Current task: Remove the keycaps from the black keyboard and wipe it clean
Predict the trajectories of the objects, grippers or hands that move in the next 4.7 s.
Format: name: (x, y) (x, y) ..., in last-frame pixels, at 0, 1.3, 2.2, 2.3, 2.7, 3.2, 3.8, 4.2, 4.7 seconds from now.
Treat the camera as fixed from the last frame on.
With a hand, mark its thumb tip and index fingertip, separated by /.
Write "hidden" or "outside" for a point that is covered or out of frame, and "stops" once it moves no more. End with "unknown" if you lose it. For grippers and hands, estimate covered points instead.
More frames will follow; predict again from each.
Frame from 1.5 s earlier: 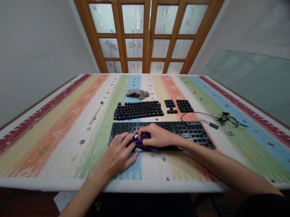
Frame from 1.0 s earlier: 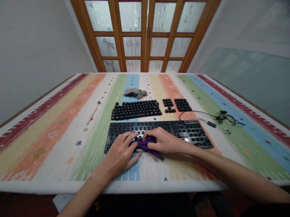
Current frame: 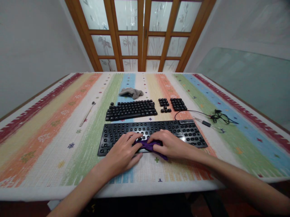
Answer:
purple cloth: (150, 146) (163, 146) (167, 147) (167, 147) (171, 146) (170, 146) (171, 145) (172, 146) (175, 145)
left hand: (141, 153)/(143, 147) (152, 151)/(154, 146) (158, 151)/(158, 146) (158, 151)/(159, 146) (158, 149)/(161, 148) (161, 145)/(162, 148) (165, 150)/(163, 147) (166, 149)/(165, 148) (165, 149)/(168, 148)
right hand: (153, 146)/(147, 146) (165, 146)/(159, 146) (169, 146)/(163, 145) (169, 146)/(163, 145) (171, 146)/(165, 146) (171, 146)/(166, 146) (172, 145)/(167, 145) (174, 145)/(168, 145) (178, 145)/(171, 145)

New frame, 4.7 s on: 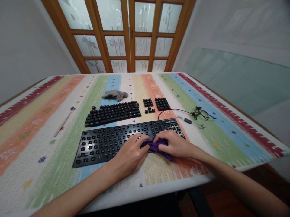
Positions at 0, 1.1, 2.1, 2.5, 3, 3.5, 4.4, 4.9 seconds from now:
purple cloth: (157, 146) (160, 145) (161, 142) (166, 141) (157, 144) (163, 143) (184, 140) (185, 141)
left hand: (147, 152)/(149, 151) (146, 152)/(153, 148) (150, 153)/(156, 146) (150, 152)/(155, 143) (146, 152)/(150, 150) (146, 153)/(150, 149) (145, 152)/(150, 149) (144, 153)/(150, 147)
right hand: (159, 146)/(153, 147) (162, 143)/(156, 145) (163, 141)/(159, 143) (171, 140)/(166, 142) (164, 145)/(155, 143) (169, 144)/(160, 147) (188, 138)/(181, 142) (189, 139)/(184, 144)

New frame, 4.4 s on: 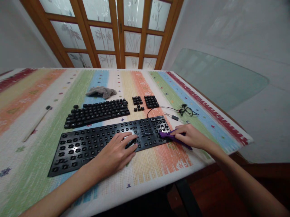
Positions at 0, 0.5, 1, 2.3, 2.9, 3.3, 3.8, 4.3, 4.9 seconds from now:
purple cloth: (171, 136) (172, 138) (143, 150) (176, 132) (149, 140) (149, 140) (157, 138) (156, 140) (139, 127)
left hand: (133, 152)/(138, 148) (132, 153)/(138, 146) (124, 157)/(129, 138) (124, 158)/(129, 139) (124, 158)/(129, 139) (124, 158)/(129, 139) (124, 158)/(129, 139) (124, 158)/(129, 140) (91, 137)/(95, 121)
right hand: (174, 135)/(168, 139) (175, 136)/(171, 140) (152, 151)/(141, 148) (180, 133)/(172, 131) (155, 142)/(146, 142) (155, 144)/(146, 144) (162, 137)/(159, 144) (160, 139)/(156, 143) (145, 128)/(140, 128)

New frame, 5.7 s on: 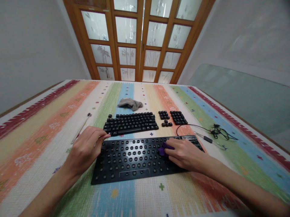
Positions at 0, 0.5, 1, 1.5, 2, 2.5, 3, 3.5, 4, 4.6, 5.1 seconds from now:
purple cloth: (164, 149) (164, 150) (165, 149) (163, 151) (155, 152) (140, 155) (109, 100) (119, 101) (117, 103) stops
left hand: (108, 135)/(107, 138) (96, 132)/(96, 136) (97, 134)/(98, 136) (101, 134)/(101, 136) (111, 141)/(119, 136) (126, 153)/(139, 151) (108, 102)/(103, 101) (121, 104)/(120, 102) (93, 107)/(93, 104) (107, 115)/(109, 114) (109, 117)/(112, 117)
right hand: (169, 153)/(171, 157) (169, 152)/(166, 153) (168, 149)/(163, 150) (169, 151)/(167, 156) (161, 154)/(150, 144) (150, 160)/(143, 148) (165, 158)/(159, 152) (175, 158)/(169, 155) (172, 156)/(168, 155) (164, 149)/(160, 148) (164, 149)/(160, 148)

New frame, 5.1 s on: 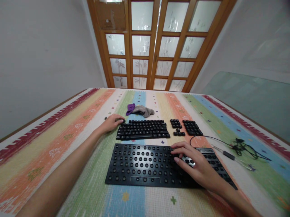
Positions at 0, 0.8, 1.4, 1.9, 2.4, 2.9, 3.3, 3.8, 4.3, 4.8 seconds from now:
black keycap: (124, 121) (123, 121) (122, 121) (116, 140) (116, 144) stops
left hand: (123, 121)/(125, 121) (122, 120)/(123, 121) (121, 121)/(122, 121) (114, 141)/(115, 140) (115, 146)/(116, 145) stops
right hand: (177, 158)/(172, 156) (177, 159)/(172, 159) (176, 160)/(172, 161) (160, 163)/(154, 164) (127, 149)/(121, 147) (118, 148)/(118, 146) (116, 148)/(116, 146) (117, 148)/(113, 145) (117, 148)/(115, 147) (117, 148)/(116, 147)

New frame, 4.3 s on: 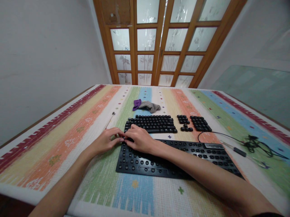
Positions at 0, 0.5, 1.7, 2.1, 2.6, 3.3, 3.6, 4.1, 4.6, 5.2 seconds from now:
right hand: (125, 140)/(123, 139) (125, 140)/(125, 140) (123, 137)/(126, 136) (123, 138)/(125, 135) (122, 140)/(124, 132) (130, 119)/(129, 120) (130, 118)/(129, 117) (128, 118)/(128, 117) (130, 117)/(129, 119) (136, 112)/(134, 113)

